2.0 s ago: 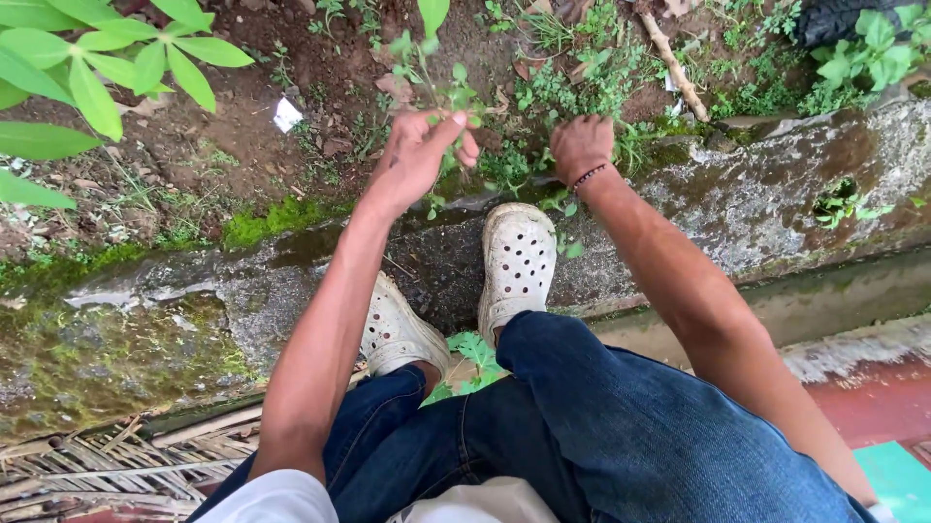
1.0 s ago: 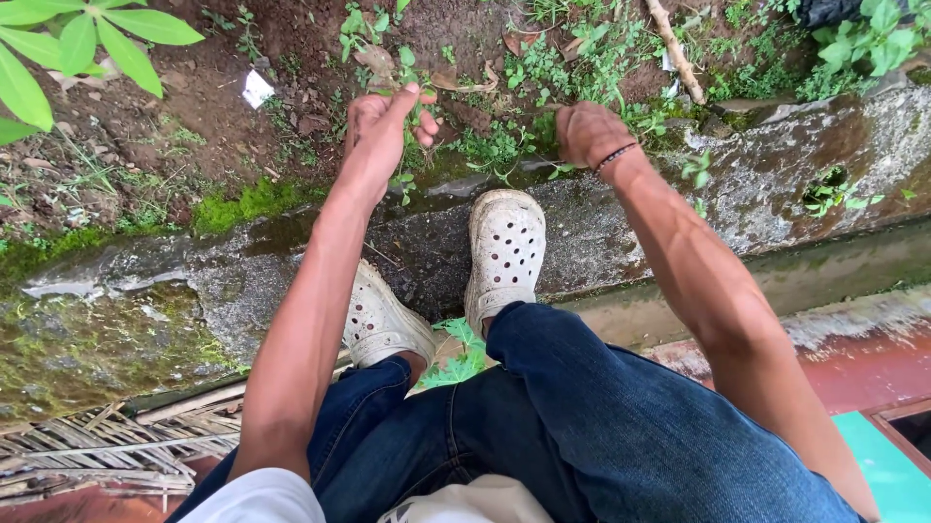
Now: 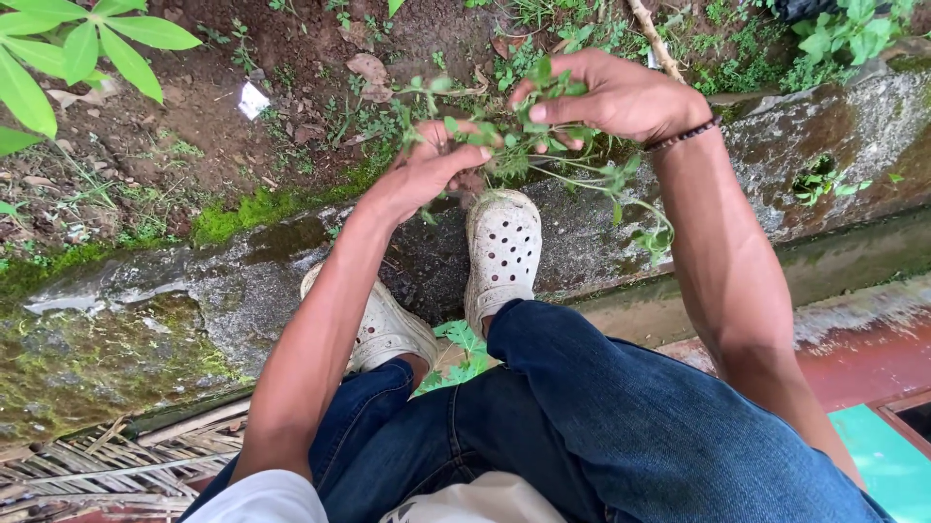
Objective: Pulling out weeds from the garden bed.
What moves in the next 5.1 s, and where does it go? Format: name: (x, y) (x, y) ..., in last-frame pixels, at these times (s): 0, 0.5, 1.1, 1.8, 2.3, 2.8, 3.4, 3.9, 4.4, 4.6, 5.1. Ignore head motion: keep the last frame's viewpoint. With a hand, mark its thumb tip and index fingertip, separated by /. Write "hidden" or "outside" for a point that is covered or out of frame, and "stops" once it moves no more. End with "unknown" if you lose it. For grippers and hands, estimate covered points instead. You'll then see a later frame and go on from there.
small leafy weed sprig: (429, 109) (440, 125) (277, 270) outside hidden hidden hidden hidden hidden hidden hidden
long branching weed: (550, 148) (565, 142) (323, 219) outside hidden hidden hidden hidden hidden hidden hidden
small green weed tuft: hidden hidden hidden (347, 179) (347, 179) (347, 179) (369, 156) (406, 111) (389, 128) hidden hidden
left hand: (488, 153)/(496, 145) (474, 169)/(471, 151) (260, 309)/(249, 302) outside (229, 255)/(212, 275) (281, 222)/(282, 219) (327, 224)/(324, 213) (339, 216)/(326, 216) (334, 160)/(310, 125) (334, 128)/(339, 121) (338, 130)/(336, 116)
right hand: (531, 124)/(516, 120) (575, 35)/(555, 36) (373, 298)/(336, 249) (436, 208)/(428, 193) (473, 172)/(496, 173) (399, 139)/(391, 102) (419, 157)/(409, 167) (441, 117)/(431, 116) (432, 140)/(429, 148) (391, 225)/(401, 225) (361, 227)/(367, 207)

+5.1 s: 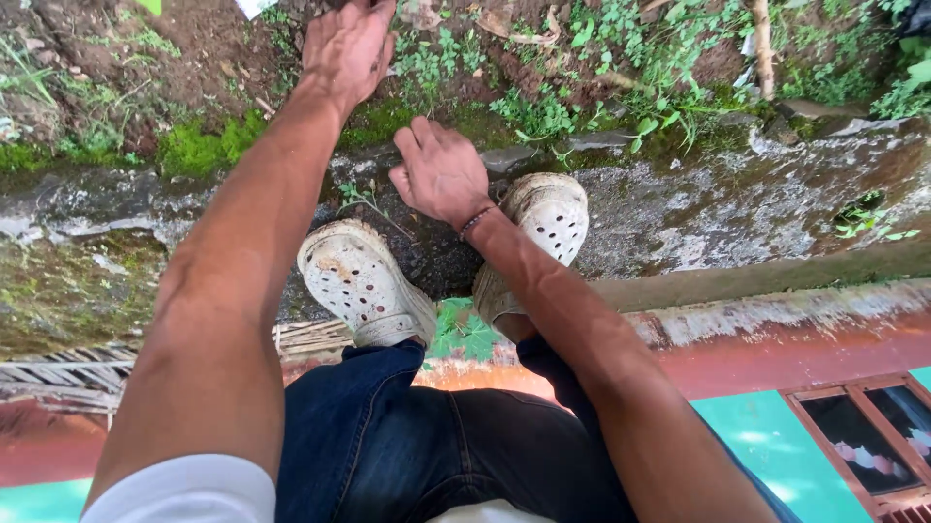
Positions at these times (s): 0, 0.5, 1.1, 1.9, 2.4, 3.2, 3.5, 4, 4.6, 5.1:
left hand: (381, 31)/(381, 9) (378, 38)/(383, 26) (301, 15)/(310, 25) (330, 9)/(323, 4) (359, 62)/(349, 75) (273, 15)/(286, 27) (342, 91)/(353, 110) (152, 58)/(162, 75) (367, 48)/(342, 16) (352, 36)/(350, 8)
right hand: (395, 169)/(407, 146) (404, 164)/(414, 145) (406, 157)/(415, 141) (406, 154)/(417, 142) (407, 152)/(418, 139) (411, 153)/(422, 141) (408, 111)/(409, 103) (354, 200)/(351, 153) (365, 186)/(385, 136) (365, 185)/(388, 138)

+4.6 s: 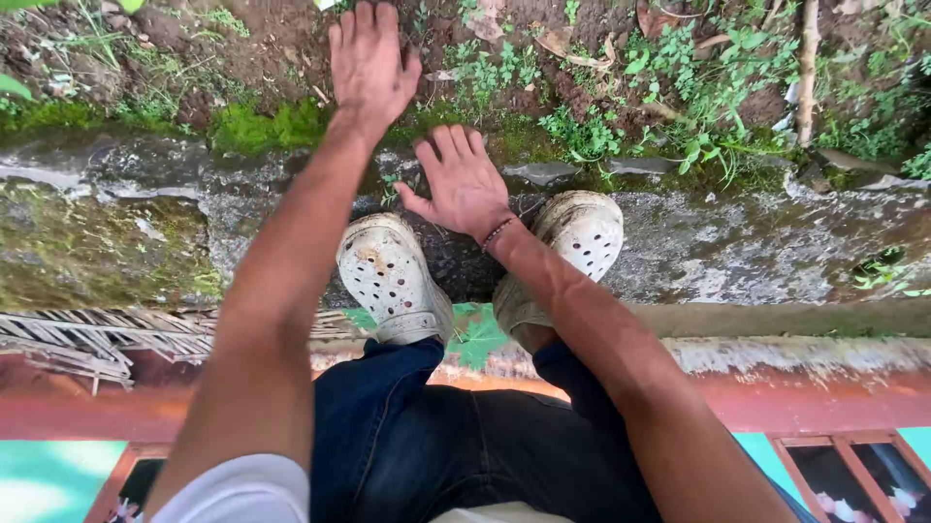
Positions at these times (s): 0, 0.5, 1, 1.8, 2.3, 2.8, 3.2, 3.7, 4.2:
left hand: (409, 56)/(389, 24) (396, 44)/(398, 16) (368, 29)/(366, 25) (394, 154)/(371, 144) (391, 167)/(365, 160) (456, 141)/(447, 132) (549, 126)/(542, 72) (519, 142)/(511, 113) (514, 137)/(504, 120)
right hand: (398, 188)/(421, 141) (398, 187)/(424, 143) (401, 185)/(425, 145) (525, 103)/(537, 108) (612, 126)/(638, 122) (592, 137)/(600, 134) (628, 92)/(623, 115) (551, 137)/(594, 136) (573, 111)/(578, 125)

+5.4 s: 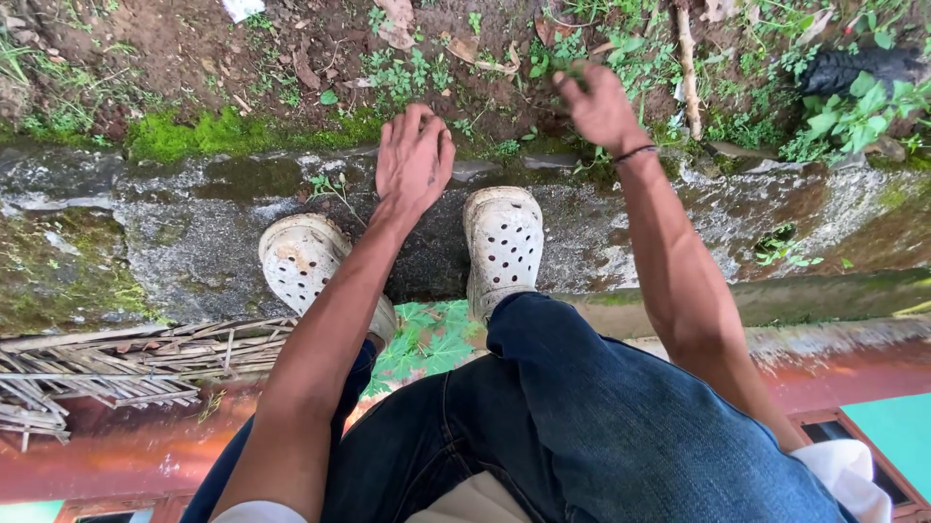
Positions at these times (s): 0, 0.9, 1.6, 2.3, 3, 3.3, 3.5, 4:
low fine-leaved weed clump: (572, 76) (551, 105) (528, 85) (505, 64) (527, 109) (512, 63) (483, 48) (498, 82)
curled dry tan leaf: (482, 55) (482, 55) (482, 55) (482, 55) (505, 95) (510, 64) (481, 53) (474, 85)
left hand: (445, 138)/(437, 133) (443, 137)/(435, 129) (440, 137)/(433, 131) (442, 137)/(437, 128) (442, 139)/(436, 130) (441, 135)/(434, 125) (439, 135)/(433, 127) (449, 96)/(451, 92)
right hand: (560, 78)/(552, 88) (541, 117)/(532, 107) (535, 72)/(550, 70) (476, 77)/(523, 68) (522, 114)/(528, 103) (512, 70)/(524, 51) (495, 50)/(503, 18) (499, 99)/(495, 91)

